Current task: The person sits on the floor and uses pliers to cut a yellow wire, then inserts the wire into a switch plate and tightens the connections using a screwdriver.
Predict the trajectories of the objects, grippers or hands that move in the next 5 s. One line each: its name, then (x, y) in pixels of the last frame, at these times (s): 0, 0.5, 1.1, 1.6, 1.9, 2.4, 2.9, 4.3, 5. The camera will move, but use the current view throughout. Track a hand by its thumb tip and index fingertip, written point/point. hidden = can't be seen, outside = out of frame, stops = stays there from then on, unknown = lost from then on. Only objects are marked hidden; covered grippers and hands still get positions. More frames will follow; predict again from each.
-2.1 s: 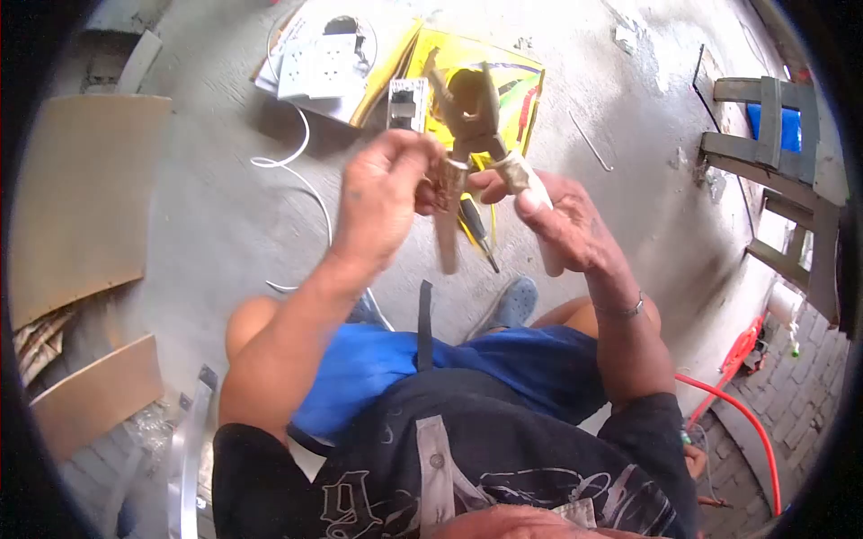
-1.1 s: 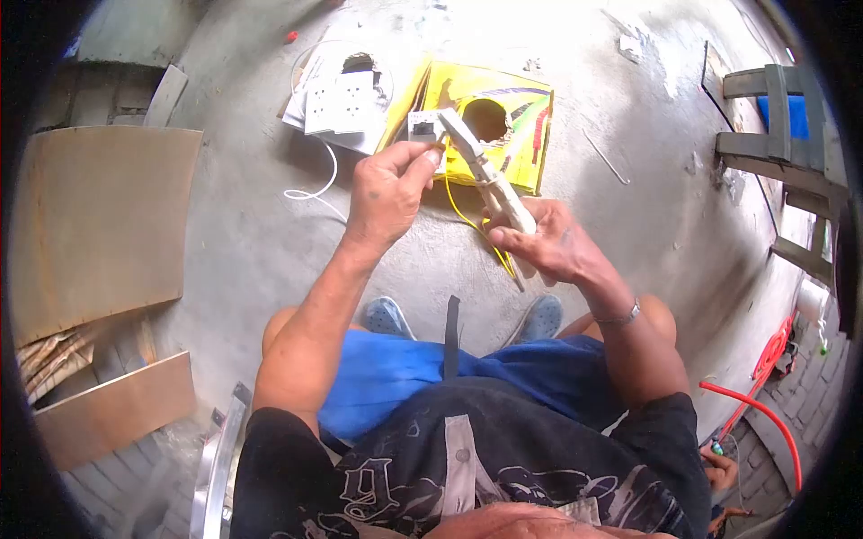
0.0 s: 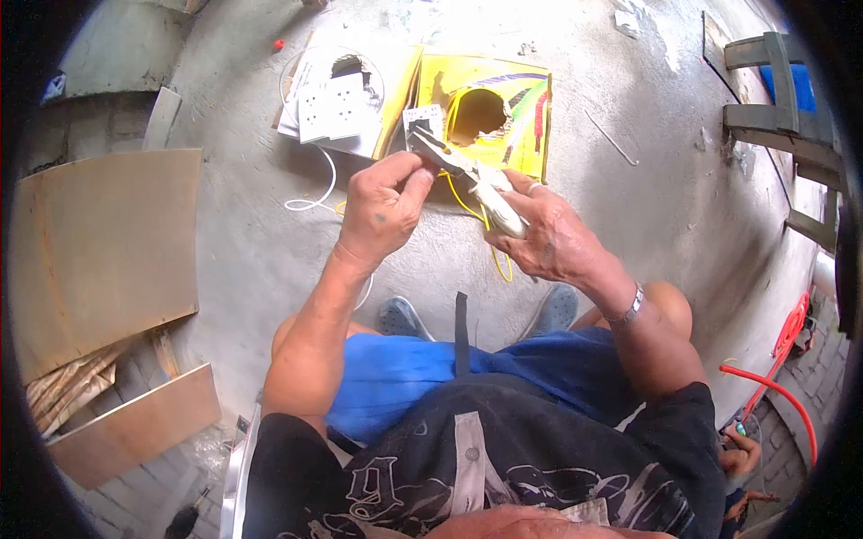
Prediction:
white-handled pliers: (475, 178) (476, 175) (481, 179) (471, 176) (473, 184) (479, 193) (473, 175) (495, 220) (486, 225)
yellow wire: (469, 212) (485, 223) (493, 231) (485, 227) (481, 227) (473, 222) (448, 184) (476, 232) (486, 277)
left hand: (426, 172)/(426, 174) (430, 182)/(436, 175) (438, 184)/(442, 181) (430, 172)/(428, 172) (434, 180)/(435, 177) (446, 181)/(445, 176) (432, 157)/(444, 168) (440, 199)/(440, 197) (434, 198)/(433, 197)
right hand: (497, 239)/(490, 186) (509, 224)/(497, 189) (517, 231)/(506, 199) (500, 226)/(493, 195) (495, 239)/(507, 226) (482, 242)/(504, 243) (484, 231)/(494, 217) (487, 251)/(513, 265) (472, 248)/(494, 270)

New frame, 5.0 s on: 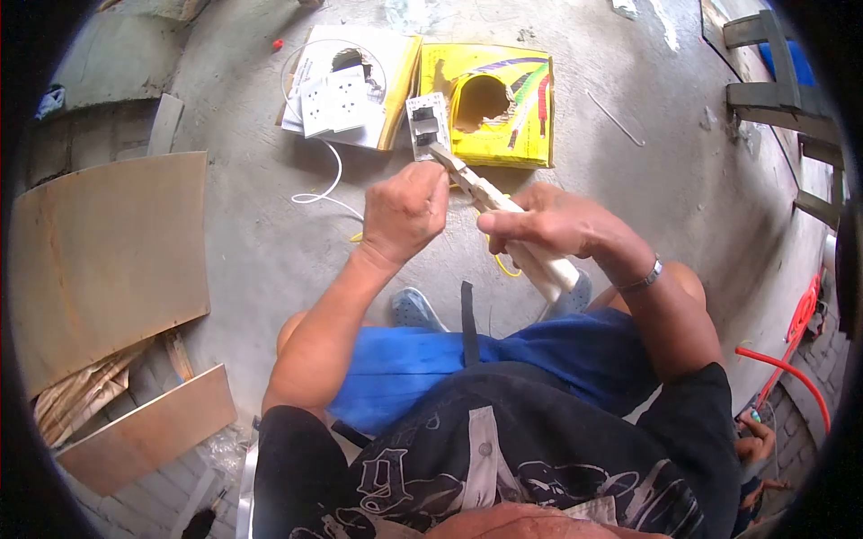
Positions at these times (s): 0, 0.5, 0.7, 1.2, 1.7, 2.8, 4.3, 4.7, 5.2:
white-handled pliers: (494, 202) (476, 167) (478, 163) (473, 162) (474, 158) (485, 149) (520, 202) (492, 176) (476, 161)
yellow wire: (496, 256) (463, 181) (451, 199) (471, 194) (465, 214) (488, 213) (496, 242) (483, 232) (461, 199)
left hand: (440, 179)/(439, 178) (433, 159)/(448, 164) (435, 162)/(455, 161) (439, 161)/(449, 171) (465, 168)/(428, 166) (445, 131)/(460, 143) (465, 188)/(462, 185) (445, 149)/(454, 169) (426, 148)/(449, 163)
right hand: (480, 224)/(504, 249) (496, 220)/(510, 207) (498, 212)/(500, 190) (497, 202)/(511, 194) (494, 209)/(514, 214) (490, 197)/(488, 185) (508, 213)/(532, 242) (493, 213)/(517, 225) (481, 209)/(481, 190)

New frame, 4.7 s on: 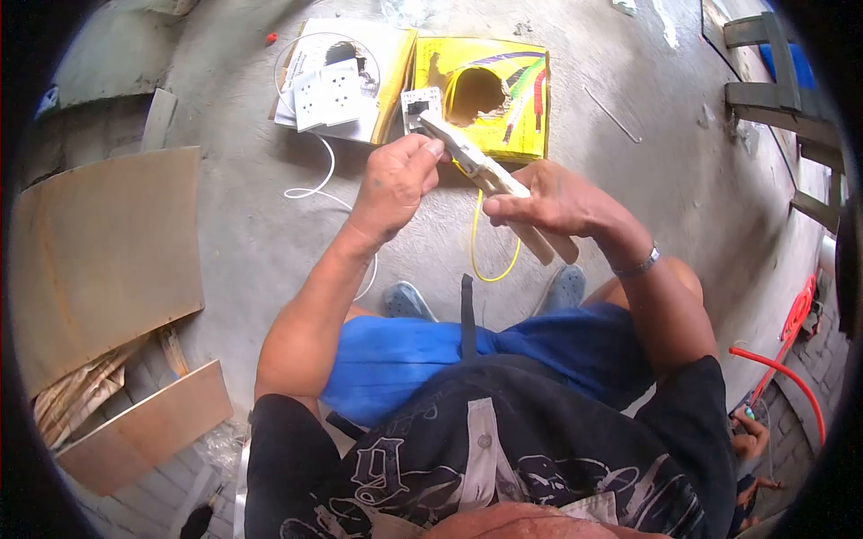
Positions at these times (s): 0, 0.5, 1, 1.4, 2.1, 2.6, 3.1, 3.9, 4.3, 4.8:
white-handled pliers: (485, 172) (469, 158) (470, 159) (470, 151) (516, 109) (485, 121) stops
yellow wire: (476, 229) (453, 196) (470, 182) (501, 234) (474, 165) (499, 190) (483, 193) (534, 210) (507, 232) (486, 263)
white two-switch plate: (419, 109) (419, 109) (419, 109) (419, 109) (419, 109) (419, 109) (419, 109) (402, 115) (406, 149) (431, 172)
left hand: (438, 145)/(447, 165) (418, 144)/(442, 160) (444, 156)/(435, 168) (459, 158)/(424, 158) (415, 132)/(426, 129) (442, 136)/(445, 129) (474, 132)/(480, 138) (420, 133)/(393, 106) (344, 117)/(412, 104) (421, 145)/(428, 131)
right hand: (486, 210)/(510, 223) (474, 206)/(474, 186) (488, 204)/(502, 202) (483, 198)/(498, 195) (511, 127)/(537, 134) (471, 121)/(467, 122) (507, 149)/(498, 157) (566, 132)/(550, 152) (522, 132)/(511, 153) (484, 177)/(478, 191)

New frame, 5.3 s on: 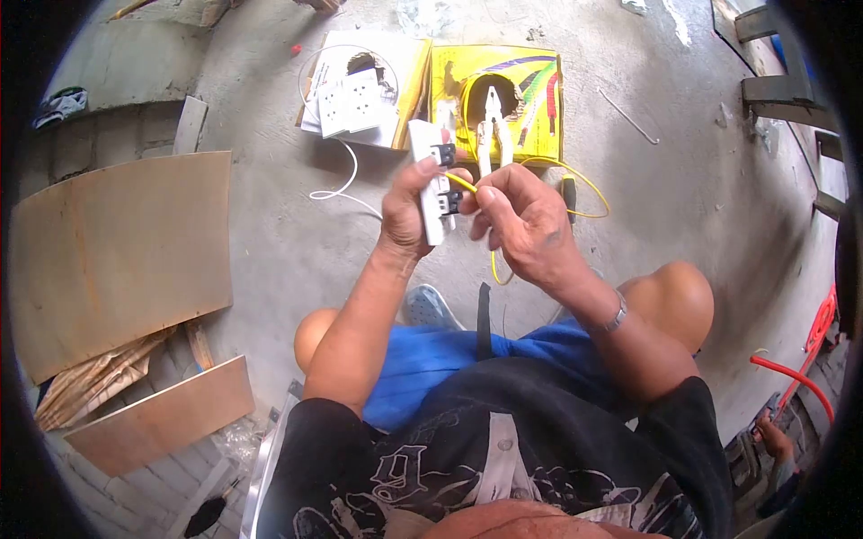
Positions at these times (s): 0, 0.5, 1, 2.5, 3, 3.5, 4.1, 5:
yellow wire: (496, 269) (518, 244) (511, 232) (520, 253) (573, 155) (579, 158) (579, 158) (501, 237)
white two-switch plate: (434, 181) (421, 153) (418, 147) (435, 152) (435, 155) (441, 156) (441, 156) (421, 152)
left hand: (424, 157)/(447, 135) (376, 127)/(436, 110) (374, 119)/(429, 107) (382, 115)/(453, 116) (388, 118)/(452, 123) (390, 117)/(456, 123) (392, 119)/(454, 121) (393, 118)/(428, 135)
right hand: (484, 187)/(480, 197) (505, 167)/(498, 176) (505, 158)/(505, 166) (497, 168)/(495, 176) (486, 180)/(487, 185) (493, 192)/(493, 191) (491, 183)/(489, 184) (503, 155)/(503, 165)

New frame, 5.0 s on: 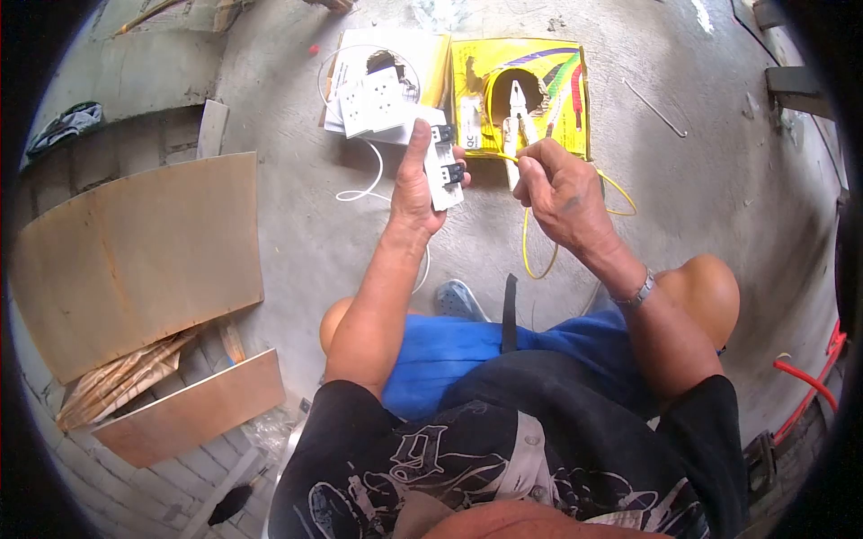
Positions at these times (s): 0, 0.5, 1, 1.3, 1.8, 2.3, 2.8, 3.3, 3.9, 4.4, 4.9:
yellow wire: (526, 245) (519, 242) (529, 250) (474, 244) (461, 253) (465, 238) (479, 219) (483, 214) (487, 215) (511, 243) (520, 249)
white two-switch plate: (444, 158) (439, 163) (474, 195) (426, 171) (419, 186) (432, 172) (454, 177) (458, 177) (469, 187) (478, 199) (486, 204)
black and yellow screwdriver: (603, 201) (603, 201) (603, 201) (603, 201) (594, 210) (629, 80) (552, 120) (552, 119) (552, 141) (558, 164) (566, 168)
left hand: (413, 125)/(451, 138) (416, 129)/(443, 142) (441, 163)/(498, 159) (388, 141)/(448, 141) (381, 146)/(436, 144) (401, 141)/(441, 148) (446, 140)/(465, 160) (453, 139)/(470, 159) (482, 153)/(480, 170) (494, 169)/(493, 186) (500, 175)/(498, 192)
right hand: (527, 161)/(527, 171) (525, 157)/(527, 164) (504, 171)/(507, 180) (592, 93)/(590, 101) (590, 180)/(602, 177) (631, 49)/(641, 37) (583, 116)/(583, 56) (570, 122)/(575, 60) (548, 155)/(552, 100) (545, 178)/(562, 137) (559, 175)/(582, 148)

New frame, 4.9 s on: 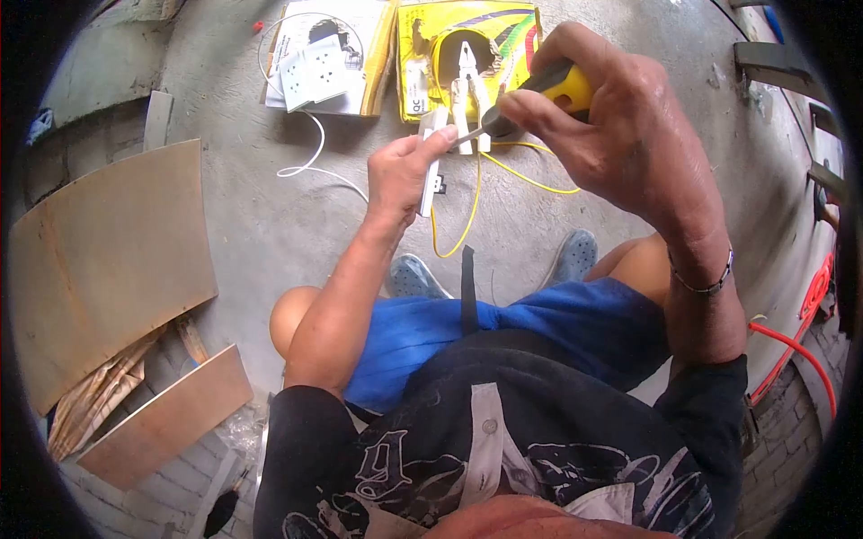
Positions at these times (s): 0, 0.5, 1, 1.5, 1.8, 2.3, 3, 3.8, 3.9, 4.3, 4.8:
yellow wire: (473, 212) (485, 215) (451, 203) (403, 165) (376, 159) (399, 142) (371, 121) (377, 125) (378, 123) (464, 176) (474, 193)
white two-switch plate: (433, 164) (446, 175) (413, 159) (357, 129) (320, 136) (309, 142) (307, 136) (309, 136) (308, 135) (315, 137) (323, 140)
black and yellow screwdriver: (523, 104) (523, 139) (537, 129) (465, 150) (437, 168) (428, 177) (437, 171) (431, 160) (432, 155) (439, 136) (440, 130)
left hand: (447, 131)/(446, 151) (461, 144)/(460, 166) (401, 114)/(415, 130) (322, 102)/(319, 96) (261, 98)/(285, 119) (263, 118)/(285, 124) (257, 116)/(280, 122) (270, 113)/(288, 120) (255, 114)/(277, 120) (261, 112)/(276, 128) (270, 114)/(286, 128)
right hand: (516, 112)/(541, 80) (528, 149)/(535, 115) (544, 164)/(559, 111) (500, 193)/(495, 132) (473, 217)/(449, 154) (456, 226)/(438, 163) (453, 187)/(456, 165) (463, 187)/(462, 156) (461, 174)/(459, 144) (455, 152)/(455, 113) (470, 151)/(465, 95)

